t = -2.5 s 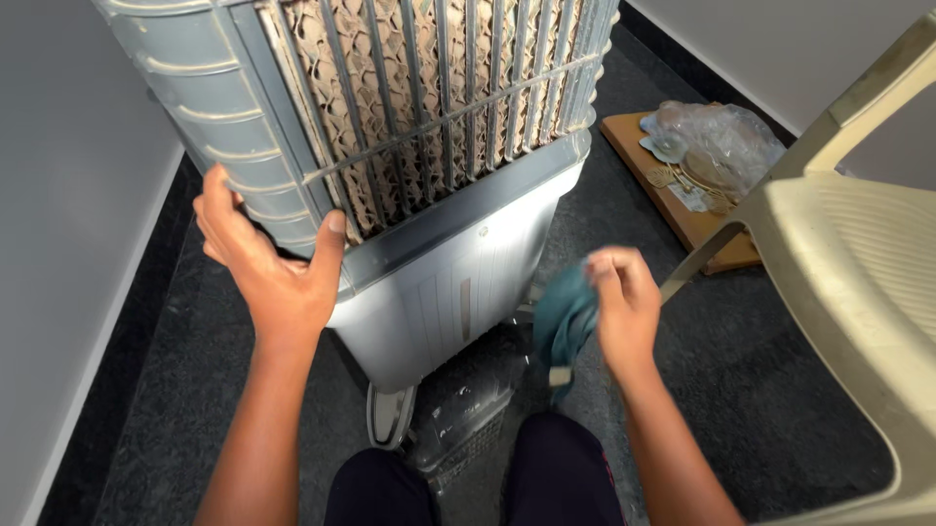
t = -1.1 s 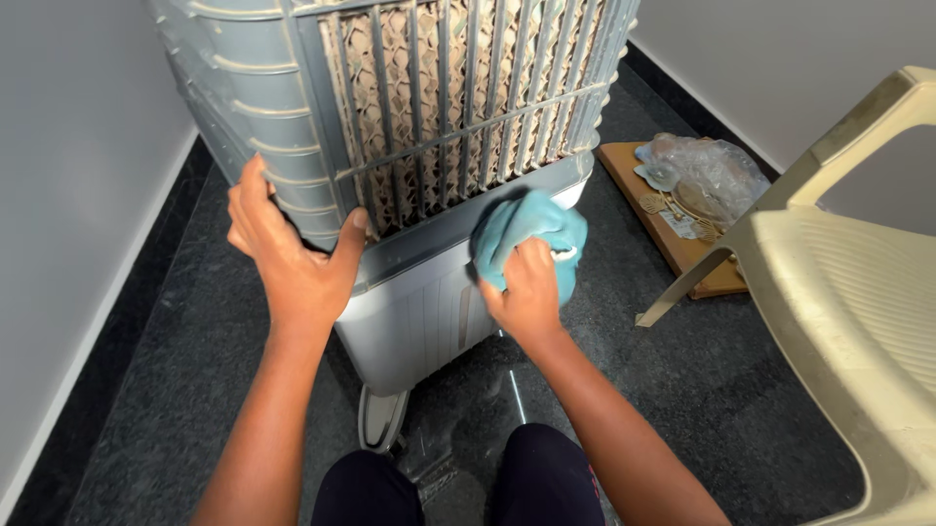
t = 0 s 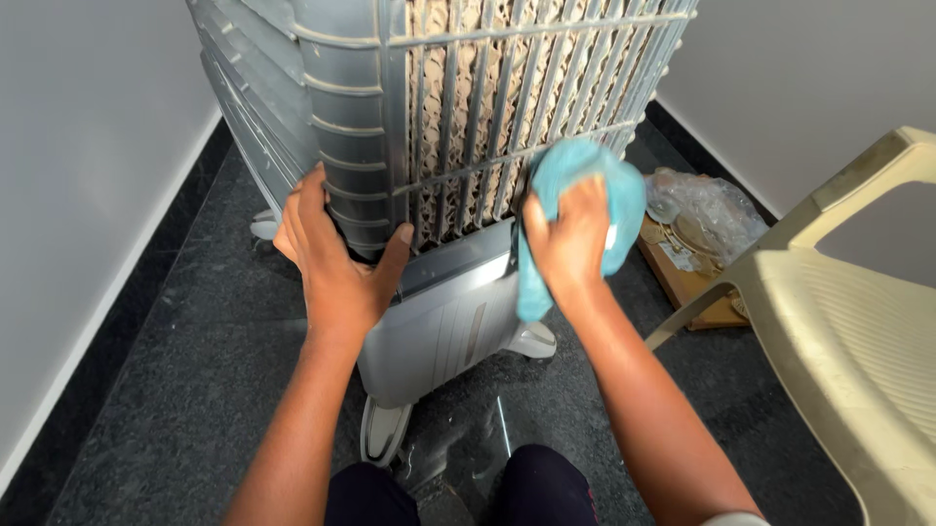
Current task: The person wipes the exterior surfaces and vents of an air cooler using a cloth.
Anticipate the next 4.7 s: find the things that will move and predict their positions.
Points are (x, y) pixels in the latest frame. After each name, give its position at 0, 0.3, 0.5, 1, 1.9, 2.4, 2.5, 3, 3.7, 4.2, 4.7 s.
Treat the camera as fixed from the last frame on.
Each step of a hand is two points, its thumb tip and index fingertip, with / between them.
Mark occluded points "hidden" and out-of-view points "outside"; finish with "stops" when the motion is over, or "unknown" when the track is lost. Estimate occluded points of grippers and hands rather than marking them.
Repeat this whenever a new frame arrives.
teal cleaning cloth: (585, 197) (583, 151) (604, 100) (588, 138) (571, 115) (601, 65) (572, 100) (553, 131) (591, 179) (611, 140) (627, 106)
grey air cooler: (431, 197) (426, 190) (423, 189) (424, 186) (420, 184) (420, 184) (424, 186) (422, 194) (431, 167) (424, 165) (427, 186)
right hand: (537, 201)/(540, 194) (547, 158)/(541, 137) (543, 114)/(549, 102) (533, 146)/(547, 135) (512, 124)/(521, 110) (549, 77)/(544, 59) (512, 134)/(501, 111) (504, 106)/(470, 107) (535, 150)/(513, 155) (569, 106)/(558, 109) (579, 81)/(575, 87)

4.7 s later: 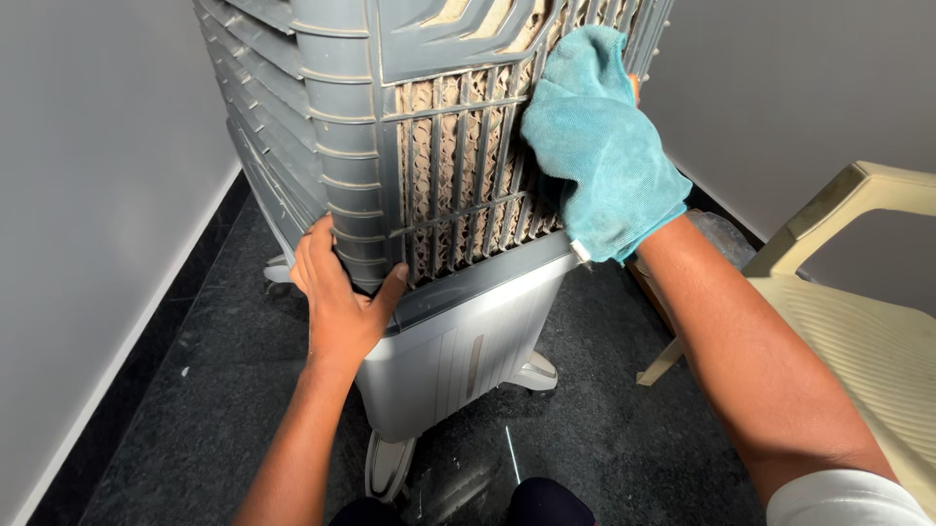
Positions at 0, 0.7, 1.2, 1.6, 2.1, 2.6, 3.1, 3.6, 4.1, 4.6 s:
teal cleaning cloth: (600, 146) (582, 193) (485, 306) (537, 316) (541, 358) (577, 310) (568, 348) (591, 316) (603, 320) (603, 355)
grey air cooler: (424, 226) (453, 227) (449, 221) (443, 238) (448, 241) (441, 251) (445, 245) (450, 246) stops
left hand: (401, 272)/(338, 214) (339, 271)/(281, 208) (337, 267)/(279, 204) (326, 275)/(271, 211) (331, 277)/(269, 213) (333, 275)/(270, 218) (328, 276)/(268, 214) (330, 278)/(269, 221) (333, 269)/(270, 218) (332, 277)/(272, 220)
right hand: (555, 127)/(552, 132) (547, 154)/(571, 171) (463, 295)/(470, 276) (480, 294)/(485, 270) (488, 316)/(489, 288) (528, 290)/(537, 263) (517, 309)/(525, 280) (529, 296)/(551, 263) (547, 304)/(562, 271) (554, 314)/(564, 283)

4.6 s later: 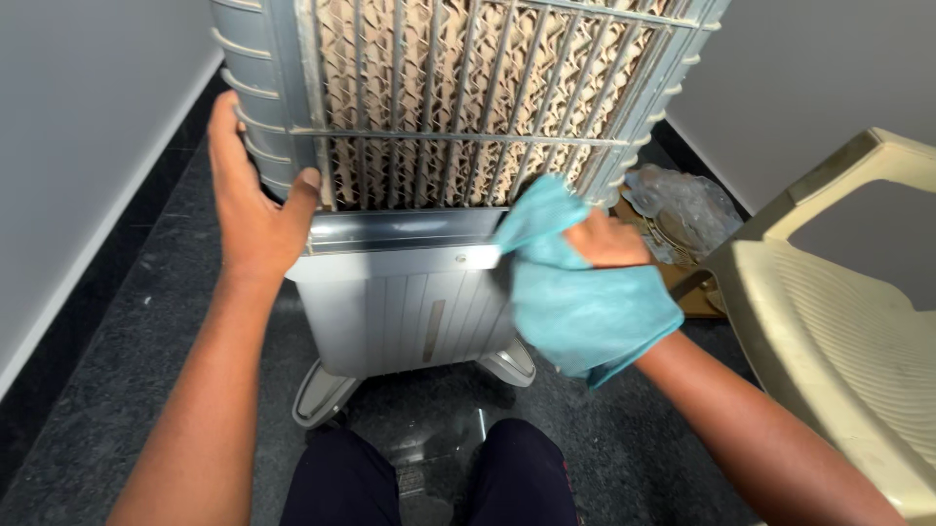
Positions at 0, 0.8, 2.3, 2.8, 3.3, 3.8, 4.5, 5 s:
teal cleaning cloth: (582, 292) (641, 270) (627, 239) (718, 214) (670, 208) (631, 178) (593, 167) (570, 188)
grey air cooler: (443, 158) (449, 163) (454, 155) (458, 149) (463, 156) (453, 139) (441, 138) (437, 139)
left hand: (303, 177)/(237, 96) (317, 180)/(254, 103) (326, 178)/(264, 107) (337, 169)/(273, 93) (345, 173)/(274, 93) (338, 174)/(278, 98) stops
right hand: (538, 247)/(552, 216) (590, 224)/(610, 190) (582, 201)/(596, 173) (649, 193)/(699, 134) (742, 120)/(749, 105) (677, 156)/(678, 161) (619, 141)/(626, 103) (619, 121)/(606, 111)

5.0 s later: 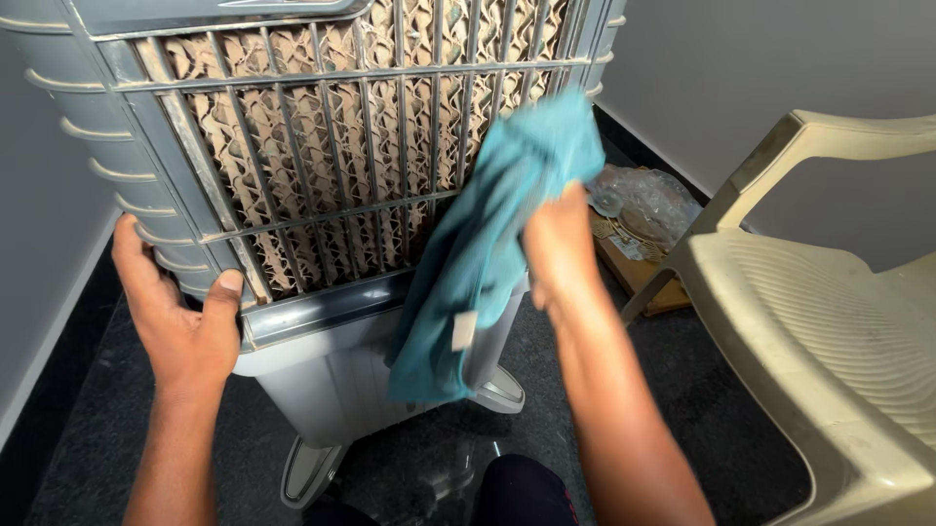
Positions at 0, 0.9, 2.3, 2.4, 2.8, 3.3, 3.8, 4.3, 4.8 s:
teal cleaning cloth: (490, 241) (538, 161) (500, 141) (510, 125) (539, 127) (559, 124) (491, 160) (422, 321) (505, 385)
grey air cooler: (344, 216) (344, 210) (336, 204) (344, 206) (347, 208) (350, 206) (339, 198) (339, 209) (346, 215)
left hand: (234, 273)/(148, 214) (233, 277)/(139, 217) (234, 276)/(143, 213) (235, 273)/(142, 210) (236, 277)/(148, 209) (234, 271)/(147, 202) (217, 277)/(132, 209) (225, 279)/(126, 220) (223, 277)/(134, 222)
right hand: (522, 170)/(510, 159) (593, 91)/outside (558, 79)/outside (588, 21)/outside (621, 25)/outside outside (500, 68)/outside (457, 306)/(433, 271) (561, 311)/(543, 303)

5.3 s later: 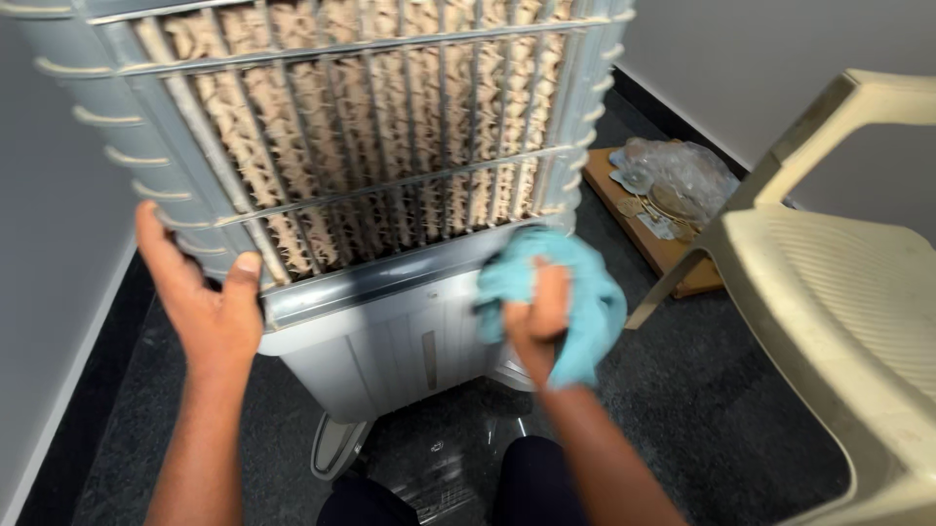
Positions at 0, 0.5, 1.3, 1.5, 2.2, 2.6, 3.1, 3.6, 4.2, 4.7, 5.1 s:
teal cleaning cloth: (563, 300) (479, 300) (509, 396) (550, 341) (561, 308) (561, 348) (601, 428) (532, 287) (494, 350) (507, 325) (526, 327)
grey air cooler: (366, 197) (377, 204) (371, 201) (368, 200) (359, 201) (365, 206) (390, 211) (398, 203) (386, 208) stops
left hand: (251, 253)/(159, 203) (262, 254)/(174, 200) (252, 258)/(171, 201) (249, 259)/(162, 203) (238, 263)/(155, 210) (242, 264)/(153, 207) (254, 269)/(157, 219) (404, 284)/(408, 255) (419, 273)/(403, 252) (408, 274)/(404, 251) (419, 276)/(410, 252)
right hand: (511, 289)/(528, 255) (422, 323)/(427, 281) (549, 340)/(539, 319) (613, 249)/(579, 248) (568, 202)/(549, 204) (614, 282)/(608, 280) (618, 367)/(623, 382) (546, 250)/(573, 229) (543, 293)/(554, 274) (501, 329)/(505, 308) (536, 273)/(562, 253)

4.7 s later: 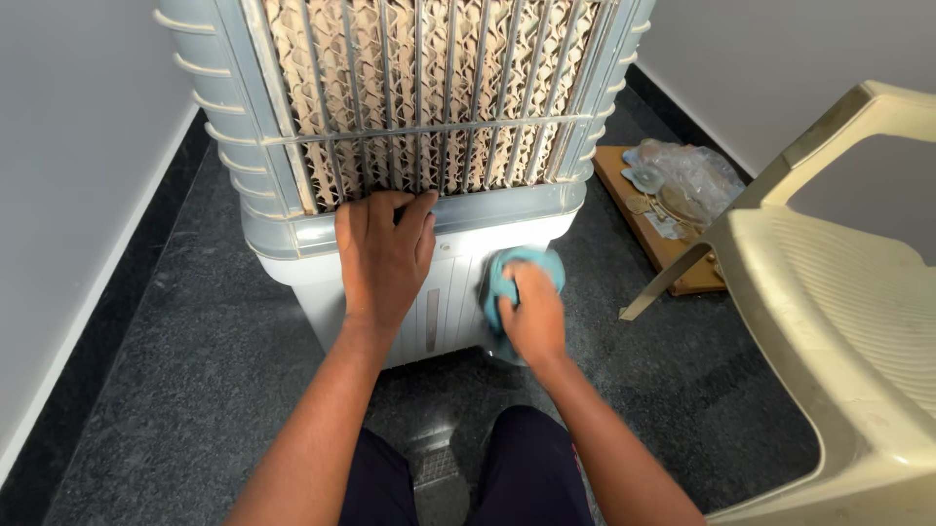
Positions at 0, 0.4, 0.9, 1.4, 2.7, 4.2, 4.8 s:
teal cleaning cloth: (515, 289) (535, 288) (524, 258) (558, 330) (570, 385) (524, 346) (543, 331)
grey air cooler: (409, 158) (411, 162) (416, 168) (416, 171) (411, 221) (409, 165) (395, 162)
left hand: (430, 219)/(431, 196) (441, 222)/(436, 197) (443, 224)/(438, 198) (444, 226)/(437, 201) (579, 353)/(568, 336) (540, 206)/(546, 185) (538, 162)/(542, 163)
right hand: (509, 292)/(514, 272) (550, 237)/(578, 220) (552, 200)/(552, 192) (622, 259)/(618, 266) (583, 322)/(576, 314) (566, 309)/(555, 310) (583, 286)/(569, 289)

